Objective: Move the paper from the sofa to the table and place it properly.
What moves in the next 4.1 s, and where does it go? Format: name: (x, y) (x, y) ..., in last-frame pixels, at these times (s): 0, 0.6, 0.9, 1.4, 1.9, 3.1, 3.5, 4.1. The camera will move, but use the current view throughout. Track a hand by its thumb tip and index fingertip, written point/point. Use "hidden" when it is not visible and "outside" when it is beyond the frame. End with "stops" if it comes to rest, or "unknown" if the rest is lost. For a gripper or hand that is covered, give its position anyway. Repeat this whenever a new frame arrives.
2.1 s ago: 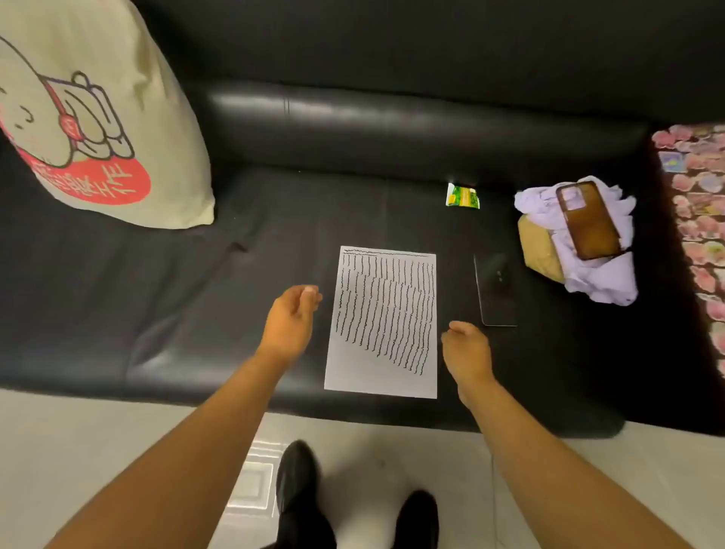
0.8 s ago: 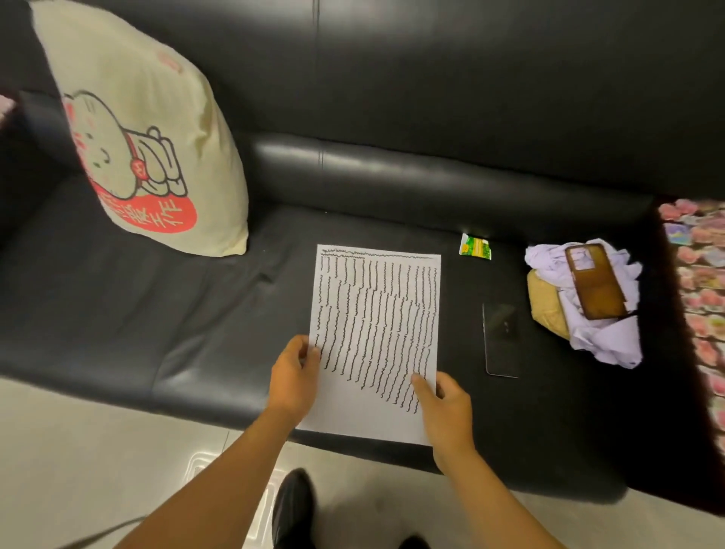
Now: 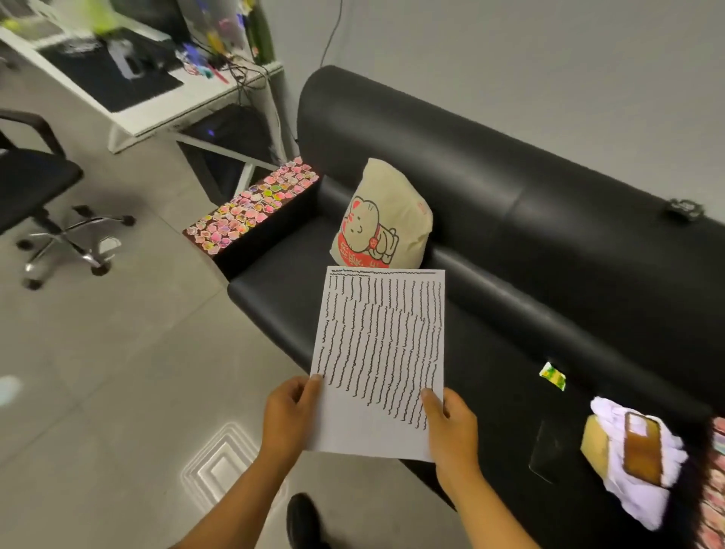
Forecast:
white paper with wavy lines: (379, 359) (162, 310) (112, 265) (25, 200) outside outside (11, 33) (59, 43)
left hand: (314, 378)/(321, 393) (95, 351)/(105, 371) (50, 302)/(60, 321) outside outside outside outside (32, 42)/(30, 49)
right hand: (425, 395)/(420, 392) (223, 324)/(219, 333) (172, 268)/(169, 277) (88, 203)/(86, 209) (4, 141)/(6, 150) (14, 46)/(12, 50) (35, 41)/(34, 45) (75, 52)/(73, 55)

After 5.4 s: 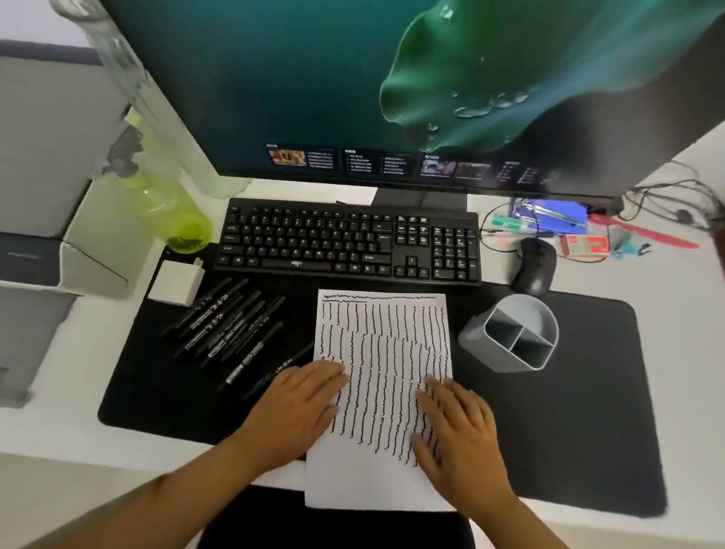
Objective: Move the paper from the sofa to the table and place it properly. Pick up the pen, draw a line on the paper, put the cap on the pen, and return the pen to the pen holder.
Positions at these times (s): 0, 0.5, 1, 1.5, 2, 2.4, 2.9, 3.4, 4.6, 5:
white paper with wavy lines: (382, 394) (381, 391) (374, 399) (373, 391) (371, 401) (358, 419) stops
black marker pen: (278, 370) (278, 370) (278, 370) (278, 370) (278, 401) (316, 481) (339, 529) (383, 438) (335, 426) (333, 430)
left hand: (334, 408)/(342, 376) (329, 401)/(343, 367) (329, 410)/(339, 367) (299, 387)/(301, 375) (288, 372)/(272, 390) (302, 476)/(305, 447) (297, 539)/(295, 512) (297, 433)/(306, 398) (298, 395)/(310, 371) (300, 395)/(310, 372)
right hand: (411, 436)/(419, 395) (410, 431)/(417, 390) (401, 438)/(409, 386) (397, 431)/(406, 385) (399, 429)/(408, 389) (332, 492)/(319, 482) (331, 518)/(339, 528) (366, 419)/(360, 413) (320, 408)/(316, 422) (318, 413)/(315, 426)

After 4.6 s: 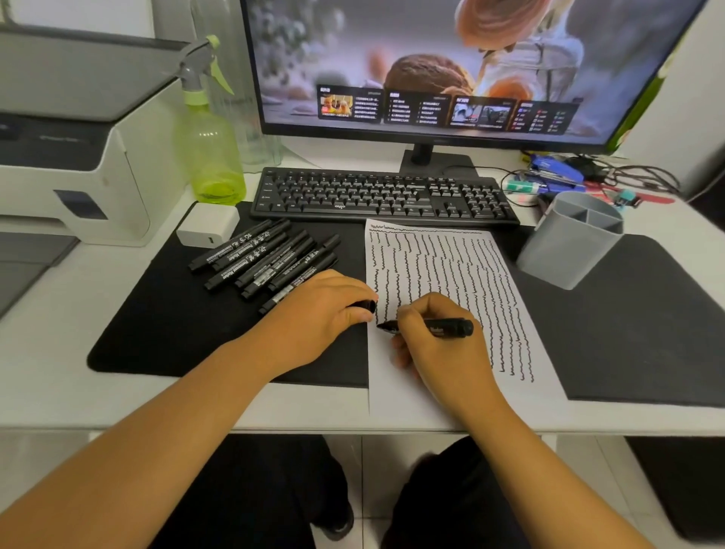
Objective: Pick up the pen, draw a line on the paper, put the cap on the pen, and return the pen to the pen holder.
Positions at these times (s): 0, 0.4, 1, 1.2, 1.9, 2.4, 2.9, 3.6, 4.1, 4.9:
black marker pen: (426, 327) (425, 331) (429, 342) (465, 318) (439, 313) (442, 293) (689, 148) (568, 199) stops
black marker pen: (298, 283) (298, 283) (298, 283) (298, 283) (298, 283) (298, 283) (298, 283) (298, 283) (342, 275) (477, 298)
left hand: (369, 310)/(376, 291) (371, 311)/(377, 291) (372, 314)/(376, 292) (373, 314)/(377, 293) (386, 317)/(386, 303) (403, 283)/(400, 282) (331, 255)/(321, 225) (331, 280)/(319, 259) (344, 267)/(337, 247) (401, 285)/(408, 279)
right hand: (404, 309)/(400, 328) (402, 314)/(400, 334) (401, 326)/(404, 350) (442, 300)/(430, 319) (400, 294)/(409, 314) (467, 298)/(448, 288) (660, 150)/(675, 139) (557, 195)/(559, 205) (554, 205)/(578, 198) (481, 301)/(467, 319)

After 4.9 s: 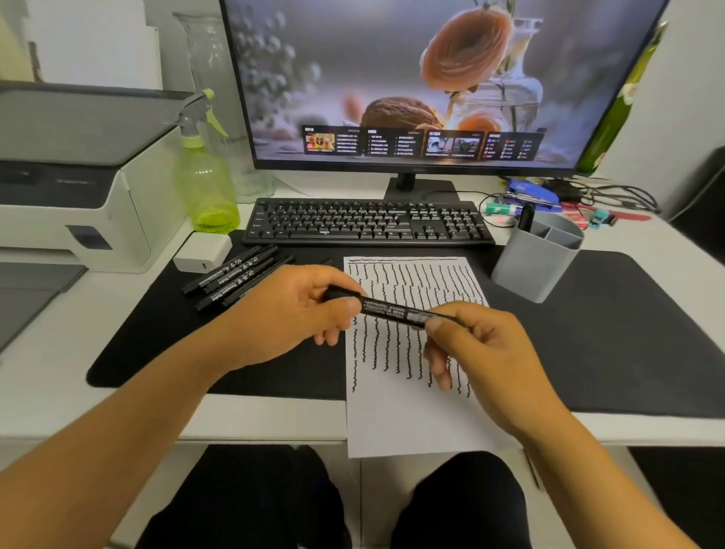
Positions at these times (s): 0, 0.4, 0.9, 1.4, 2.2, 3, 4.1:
black marker pen: (391, 310) (447, 349) (444, 336) (408, 359) (411, 369) (471, 328) (476, 388)
left hand: (359, 303)/(368, 298) (393, 350)/(372, 368) (353, 324)/(347, 308) (355, 338)/(348, 322) (356, 335)/(348, 323) (357, 329)/(352, 316) (407, 358)/(397, 374)
right hand: (429, 315)/(417, 331) (419, 321)/(428, 351) (414, 321)/(407, 333) (385, 343)/(378, 358) (385, 353)/(382, 379) (463, 310)/(441, 321) (411, 354)/(417, 364)

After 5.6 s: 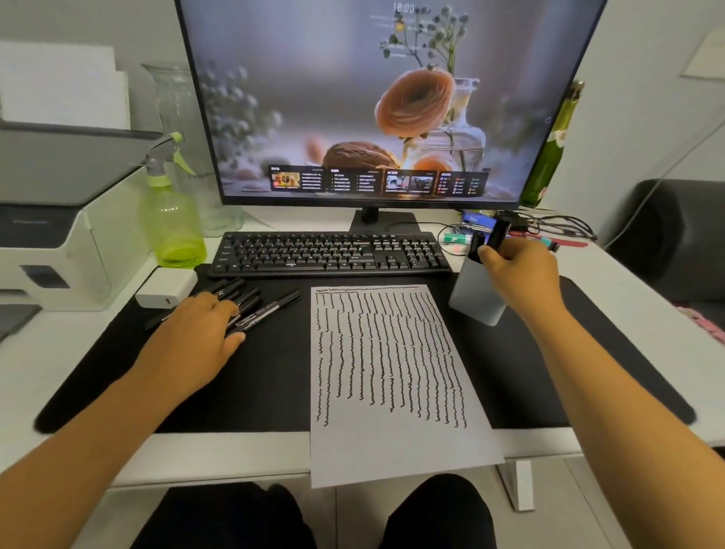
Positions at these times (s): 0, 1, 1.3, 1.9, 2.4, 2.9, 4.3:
black marker pen: (496, 240) (480, 243) stops
black marker pen: (266, 311) (356, 306) (334, 342) (391, 355) (494, 334) (385, 381) (383, 402)
left hand: (246, 332)/(237, 303) (345, 359)/(345, 349) (319, 353)/(322, 286) (337, 371)/(331, 373) (233, 353)/(230, 382) (317, 367)/(314, 349) (316, 366)/(313, 353)
right hand: (483, 244)/(486, 261) (336, 333)/(327, 347) (337, 367)/(348, 390) (361, 336)/(355, 364) (466, 305)/(467, 322) (361, 365)/(355, 381) (354, 395)/(353, 416)

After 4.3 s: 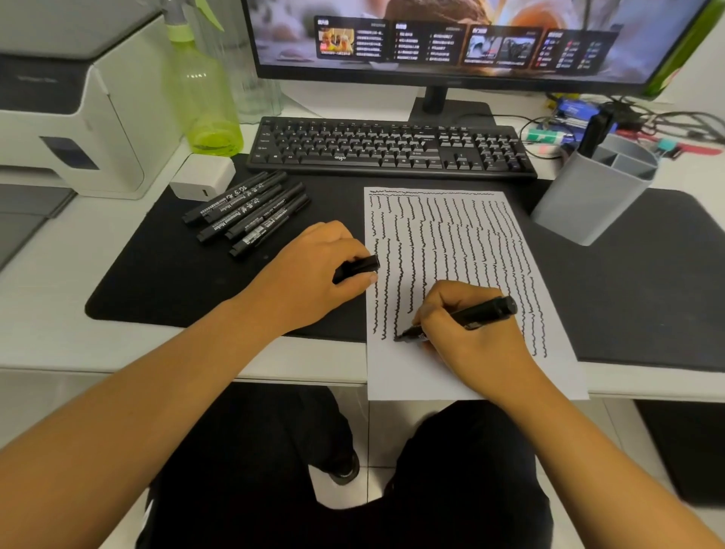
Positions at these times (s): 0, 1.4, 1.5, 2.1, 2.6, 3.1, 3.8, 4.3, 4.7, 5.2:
black marker pen: (457, 320) (539, 322) (518, 304) (591, 212) (719, 84) (694, 86) (638, 127) stops
black marker pen: (270, 225) (270, 225) (270, 225) (270, 225) (270, 225) (270, 225) (298, 203) (380, 201) (415, 231) outside
left hand: (373, 275)/(368, 261) (432, 282)/(429, 312) (431, 271)/(421, 292) (452, 237)/(474, 151) (277, 234)/(260, 210) (275, 232)/(265, 206) (294, 220)/(290, 216) (395, 228)/(401, 232) (370, 231)/(382, 228) (249, 197)/(255, 248)
right hand: (421, 309)/(419, 332) (399, 288)/(415, 332) (454, 275)/(454, 271) (524, 231)/(522, 230) (668, 91)/(688, 81) (646, 100)/(657, 99) (633, 132)/(660, 114) (392, 252)/(393, 231) (463, 227)/(434, 239) (653, 208)/(659, 238)

